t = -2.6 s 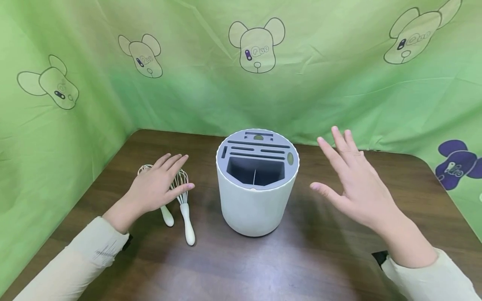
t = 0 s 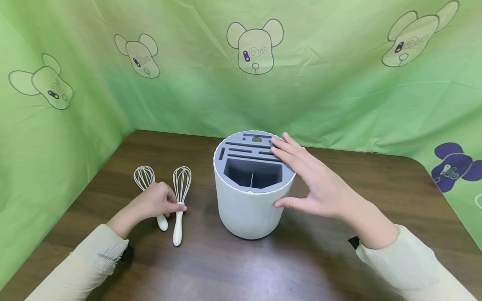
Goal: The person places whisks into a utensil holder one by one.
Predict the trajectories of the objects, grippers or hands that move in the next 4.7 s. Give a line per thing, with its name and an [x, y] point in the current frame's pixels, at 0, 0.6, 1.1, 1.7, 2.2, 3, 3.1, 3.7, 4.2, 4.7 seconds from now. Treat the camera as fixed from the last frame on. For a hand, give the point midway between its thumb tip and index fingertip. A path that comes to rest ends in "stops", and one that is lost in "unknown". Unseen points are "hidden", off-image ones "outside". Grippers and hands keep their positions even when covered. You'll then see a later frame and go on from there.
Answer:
white whisk: [180, 206] [180, 204] [176, 201] [175, 194] [175, 188] [176, 180] [176, 179] [178, 164] [185, 144] [191, 135]
left hand: [193, 212] [193, 209] [189, 207] [190, 199] [190, 192] [191, 185] [192, 184] [193, 169] [202, 150] [208, 141]

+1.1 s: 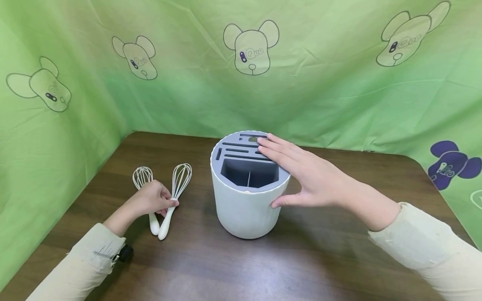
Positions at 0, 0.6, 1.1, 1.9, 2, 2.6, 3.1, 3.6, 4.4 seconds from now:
white whisk: [174, 201] [173, 195] [173, 188] [174, 180] [174, 179] [175, 164] [182, 144] [188, 135] [209, 127]
left hand: [188, 207] [188, 200] [188, 193] [189, 185] [190, 184] [190, 169] [199, 150] [205, 141] [225, 134]

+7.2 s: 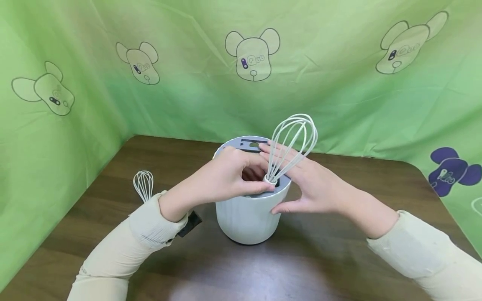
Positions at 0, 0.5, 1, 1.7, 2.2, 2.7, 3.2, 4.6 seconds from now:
left hand: [286, 187] [284, 188] [282, 188] [264, 179] [247, 174] [221, 166] [193, 160] [161, 185]

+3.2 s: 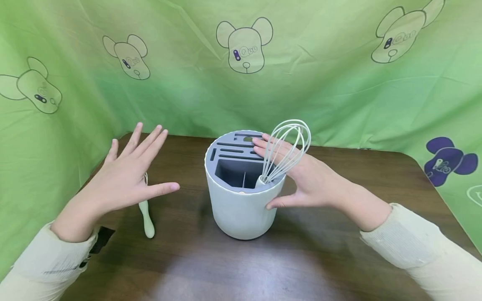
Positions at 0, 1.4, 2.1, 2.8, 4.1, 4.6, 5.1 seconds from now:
white whisk: [143, 204] [143, 204] [143, 204] [143, 201] [138, 196] [146, 194] [155, 188]
left hand: [185, 157] [155, 182] [154, 201] [158, 208] [150, 201] [158, 197] [167, 190]

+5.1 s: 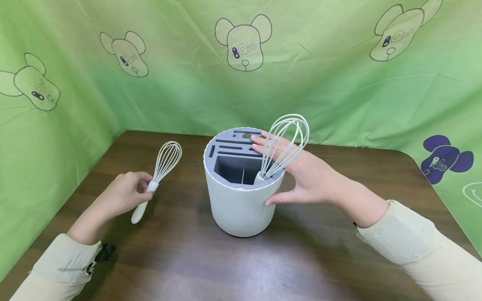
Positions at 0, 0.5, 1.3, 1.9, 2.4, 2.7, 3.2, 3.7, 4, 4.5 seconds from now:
white whisk: [154, 184] [155, 176] [161, 167] [172, 156] [176, 139] [182, 127] [197, 122] [212, 118] [225, 129] [232, 148]
left hand: [166, 188] [168, 180] [175, 172] [185, 163] [190, 146] [196, 135] [210, 129] [226, 126] [238, 135] [246, 152]

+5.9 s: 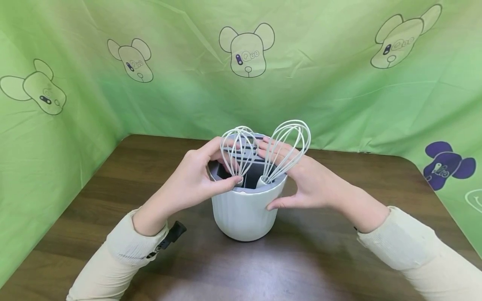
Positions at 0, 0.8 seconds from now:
left hand: [251, 167] [242, 160]

